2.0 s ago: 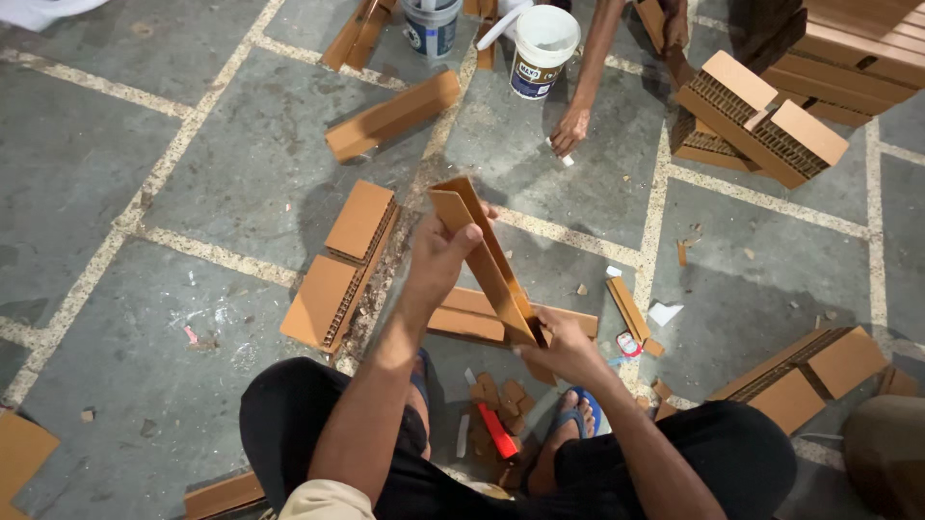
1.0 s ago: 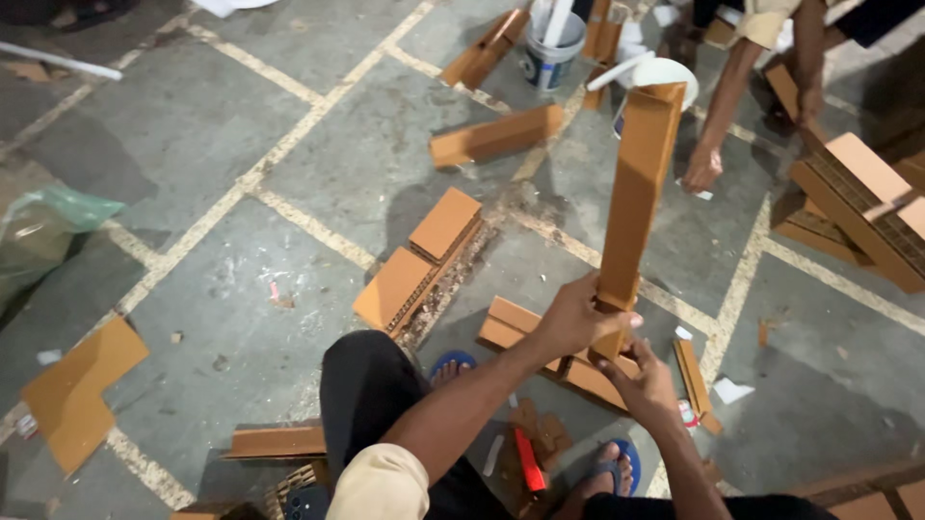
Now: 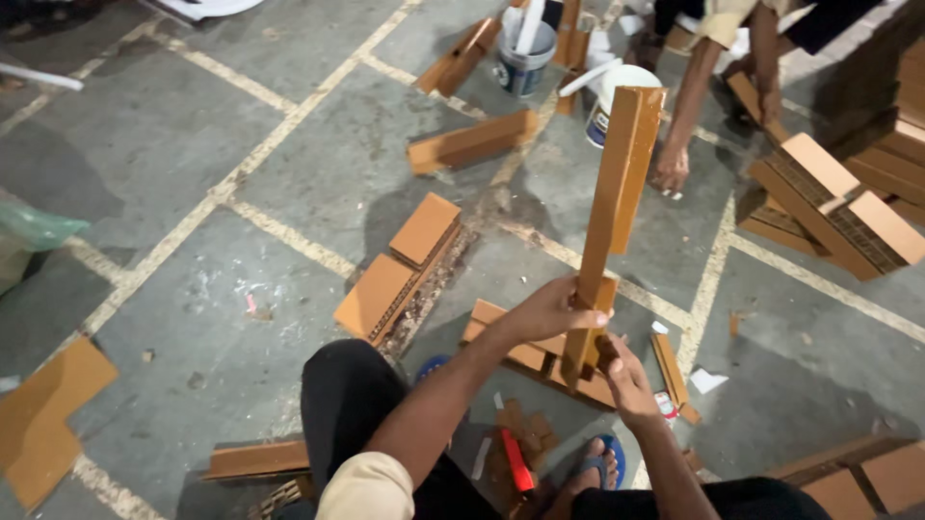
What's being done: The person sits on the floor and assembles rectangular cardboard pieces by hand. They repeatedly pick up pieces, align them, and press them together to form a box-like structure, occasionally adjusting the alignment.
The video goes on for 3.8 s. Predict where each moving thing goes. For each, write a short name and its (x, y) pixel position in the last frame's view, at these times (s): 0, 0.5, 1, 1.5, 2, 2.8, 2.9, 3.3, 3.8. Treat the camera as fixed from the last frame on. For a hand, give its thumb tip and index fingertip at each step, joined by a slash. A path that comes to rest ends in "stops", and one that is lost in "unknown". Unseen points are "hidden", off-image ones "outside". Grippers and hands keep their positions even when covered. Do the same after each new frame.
folded cardboard channel strip: (607, 234) (631, 257) (600, 340) (596, 338) (583, 331) (562, 329) (562, 325) (579, 282) (620, 354)
left hand: (603, 317)/(611, 290) (597, 314)/(601, 284) (564, 343)/(582, 315) (563, 341)/(572, 305) (558, 338)/(560, 308) (526, 327)/(537, 299) (526, 328)/(534, 292) (553, 288)/(519, 254) (564, 385)/(567, 374)
right hand: (618, 363)/(594, 332) (642, 337)/(642, 327) (608, 366)/(624, 318) (605, 361)/(623, 322) (597, 357)/(618, 314) (582, 353)/(595, 325) (583, 354)/(596, 324) (582, 347)/(609, 332) (628, 364)/(629, 362)

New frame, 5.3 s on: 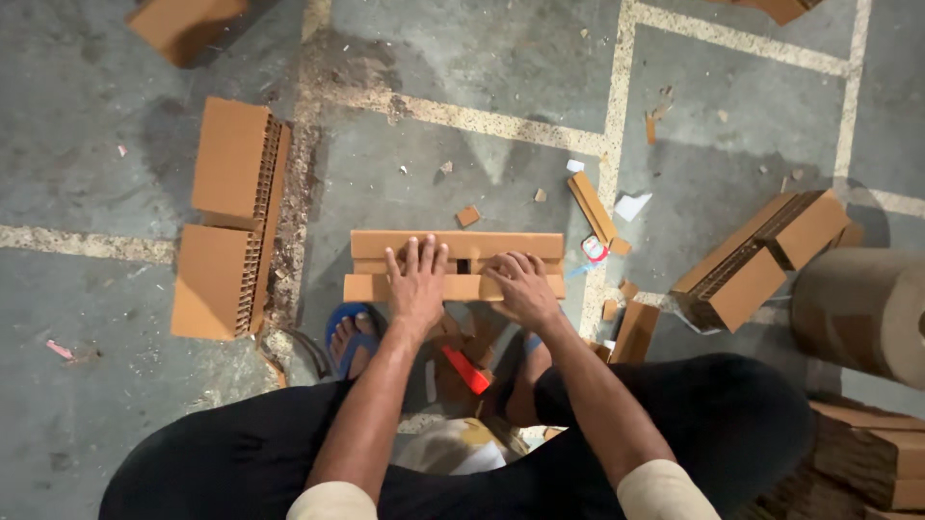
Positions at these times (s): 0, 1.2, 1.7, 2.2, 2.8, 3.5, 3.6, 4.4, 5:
folded cardboard channel strip: (457, 287) (462, 279) (459, 291) (464, 307) (463, 285) (459, 277) (464, 280) stops
honeycomb cardboard block assembly: (458, 257) (462, 255) (457, 274) (466, 298) (466, 269) (463, 260) (468, 263) (478, 253) (476, 260)
left hand: (431, 289)/(440, 246) (453, 303)/(452, 239) (454, 286)/(432, 244) (402, 295)/(356, 278) (383, 279)/(357, 264) (383, 268)/(353, 253) (385, 270)/(349, 253) (462, 296)/(468, 229) (446, 294)/(467, 233)
right hand: (492, 309)/(485, 272) (494, 298)/(493, 241) (478, 304)/(511, 261) (540, 318)/(575, 299) (540, 287)/(566, 272) (538, 287)/(564, 268) (539, 289)/(572, 269) (519, 291)/(528, 232) (518, 277)/(518, 237)

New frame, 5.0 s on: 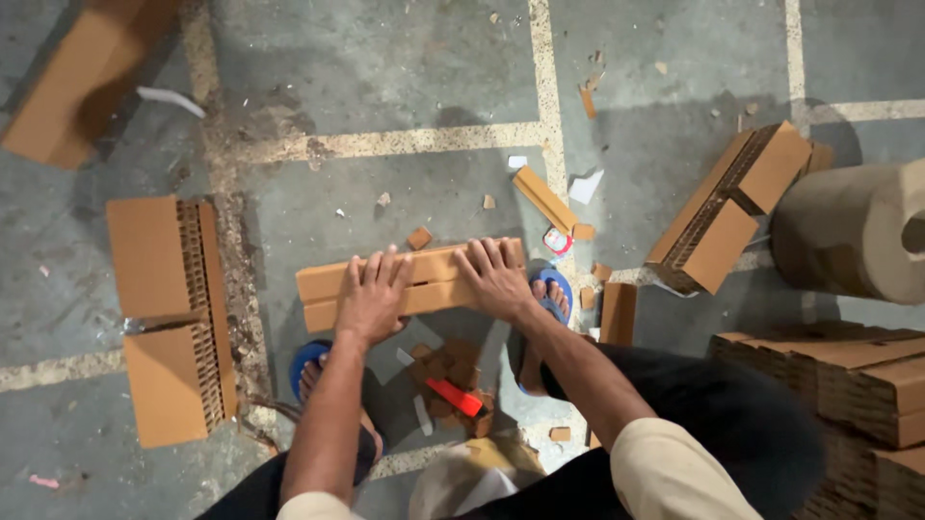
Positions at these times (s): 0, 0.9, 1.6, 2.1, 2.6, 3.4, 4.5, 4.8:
folded cardboard channel strip: (422, 298) (419, 296) (432, 302) (424, 308) (405, 322) (418, 319) (396, 315) (408, 314)
honeycomb cardboard block assembly: (419, 280) (417, 277) (425, 289) (420, 294) (402, 307) (416, 305) (393, 300) (405, 298)
left hand: (401, 318)/(406, 254) (365, 300)/(364, 256) (444, 315)/(418, 254) (422, 288)/(386, 246) (308, 291)/(291, 281) (413, 282)/(400, 273) (375, 291)/(346, 261) (421, 293)/(405, 266)
right hand: (471, 284)/(461, 244) (478, 306)/(466, 253) (444, 316)/(440, 248) (437, 307)/(434, 259) (463, 277)/(468, 252) (415, 289)/(419, 262) (451, 269)/(462, 241) (420, 281)/(423, 251)

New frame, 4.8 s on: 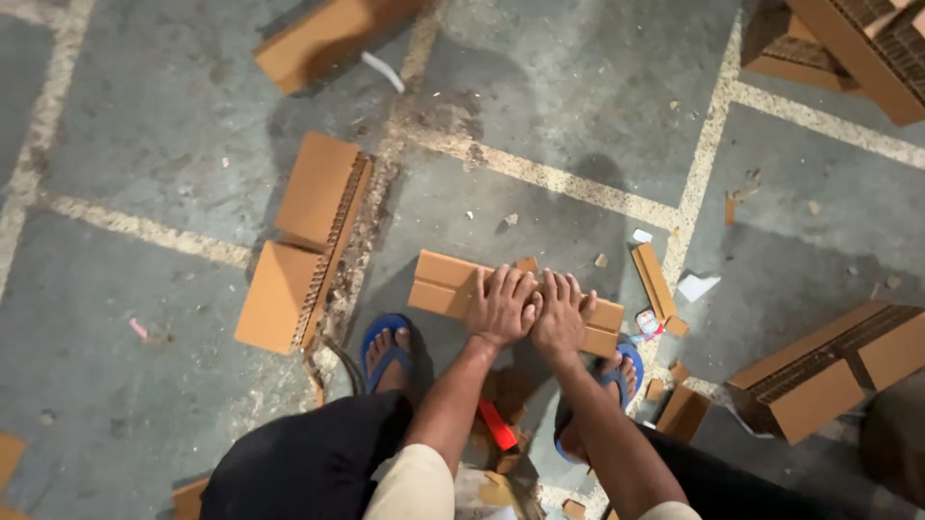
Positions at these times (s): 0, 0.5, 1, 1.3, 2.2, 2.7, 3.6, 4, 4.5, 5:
folded cardboard channel strip: (513, 319) (508, 304) (513, 318) (513, 310) (518, 313) (517, 315) (531, 304) (520, 291) (519, 297) (515, 304)
honeycomb cardboard block assembly: (516, 303) (511, 289) (517, 303) (517, 295) (521, 297) (521, 300) (527, 320) (519, 309) (516, 316) (512, 320)
left hand: (533, 306)/(528, 276) (478, 259)/(459, 233) (458, 262)/(445, 246) (500, 267)/(485, 258) (456, 246)/(430, 223) (391, 256)/(406, 258) (472, 277)/(455, 252) (510, 300)/(504, 275) (506, 301)/(488, 265) (459, 293)/(439, 270)
right hand: (536, 294)/(548, 269) (559, 294)/(571, 267) (594, 300)/(605, 286) (545, 284)/(562, 267) (595, 291)/(613, 274) (651, 298)/(622, 303) (612, 303)/(637, 291) (525, 270)/(535, 252) (513, 274)/(524, 253) (575, 300)/(586, 284)

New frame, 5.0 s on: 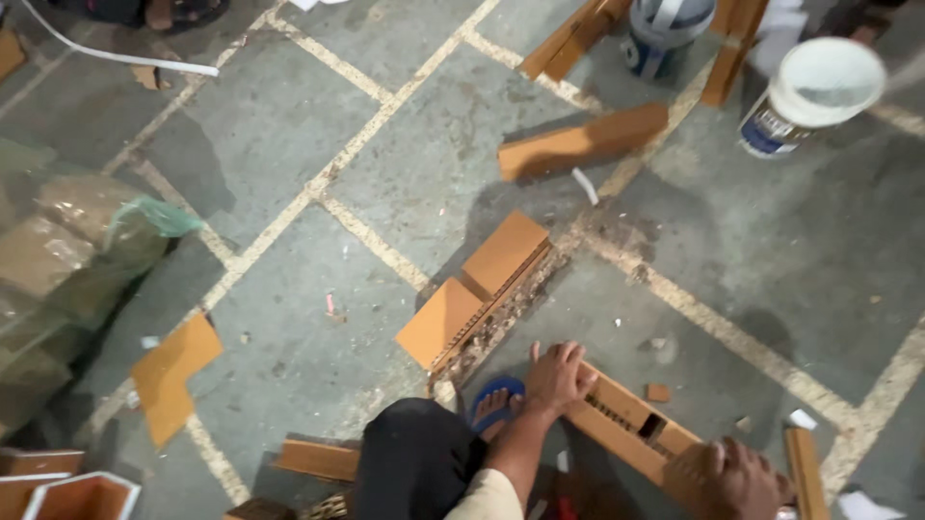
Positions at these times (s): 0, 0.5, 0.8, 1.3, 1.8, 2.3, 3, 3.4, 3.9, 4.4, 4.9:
folded cardboard channel strip: (647, 417) (647, 402) (651, 409) (655, 402) (664, 403) (685, 425) (670, 409) (665, 410) (665, 413) (669, 418) (672, 419)
honeycomb cardboard block assembly: (639, 432) (638, 416) (642, 423) (650, 418) (657, 419) (657, 428) (652, 418) (656, 424) (655, 428) (660, 432) (662, 434)
small square cardboard scrap: (658, 391) (658, 391) (658, 391) (658, 391) (666, 396) (620, 390) (616, 401) (657, 441) (668, 443) hidden hidden
left hand: (596, 380)/(583, 352) (568, 330)/(561, 339) (580, 338)/(569, 340) (596, 341)/(578, 341) (595, 340)/(579, 339) (589, 342)/(575, 342) (588, 341)/(573, 337) (591, 344)/(575, 343) (591, 344)/(575, 345) (590, 346)/(575, 355) (597, 346)/(581, 352)
right hand: (715, 443)/(732, 433) (636, 440)/(687, 417) (638, 443)/(688, 418) (647, 410)/(664, 391) (675, 391)/(670, 376) (627, 384)/(616, 371) (633, 405)/(618, 396) (661, 431)/(655, 425) (672, 448)/(667, 425) (697, 478)/(691, 463) (649, 485)/(640, 458)

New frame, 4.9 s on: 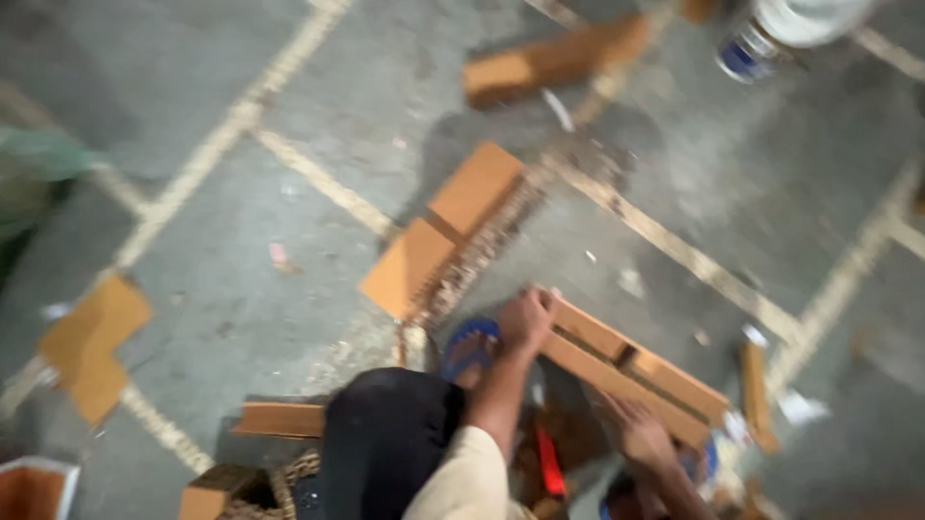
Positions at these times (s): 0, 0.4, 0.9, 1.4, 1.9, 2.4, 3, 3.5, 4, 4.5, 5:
folded cardboard channel strip: (627, 354) (621, 344) (629, 335) (628, 347) (626, 347) (615, 374) (632, 362) (636, 363) (621, 371) stops
honeycomb cardboard block assembly: (619, 368) (614, 356) (621, 352) (620, 361) (619, 361) (623, 360) (638, 347) (642, 348) (628, 355) stops
left hand: (554, 290)/(539, 296) (575, 310)/(564, 278) (622, 333)/(611, 301) (563, 289)/(534, 263) (541, 270)/(531, 288) (537, 287)/(534, 295) (615, 372)/(625, 311) (619, 374)/(629, 313) (597, 378)/(620, 317) (603, 382)/(624, 321) (615, 369)/(621, 311)
right hand: (607, 414)/(598, 391) (646, 364)/(654, 337) (645, 324)/(657, 310) (709, 363)/(720, 361) (755, 375)/(733, 382) (735, 396)/(741, 388) (666, 401)/(708, 350) (689, 403)/(725, 357) (668, 406)/(703, 355) (669, 412)/(708, 354) (667, 404)/(702, 347)

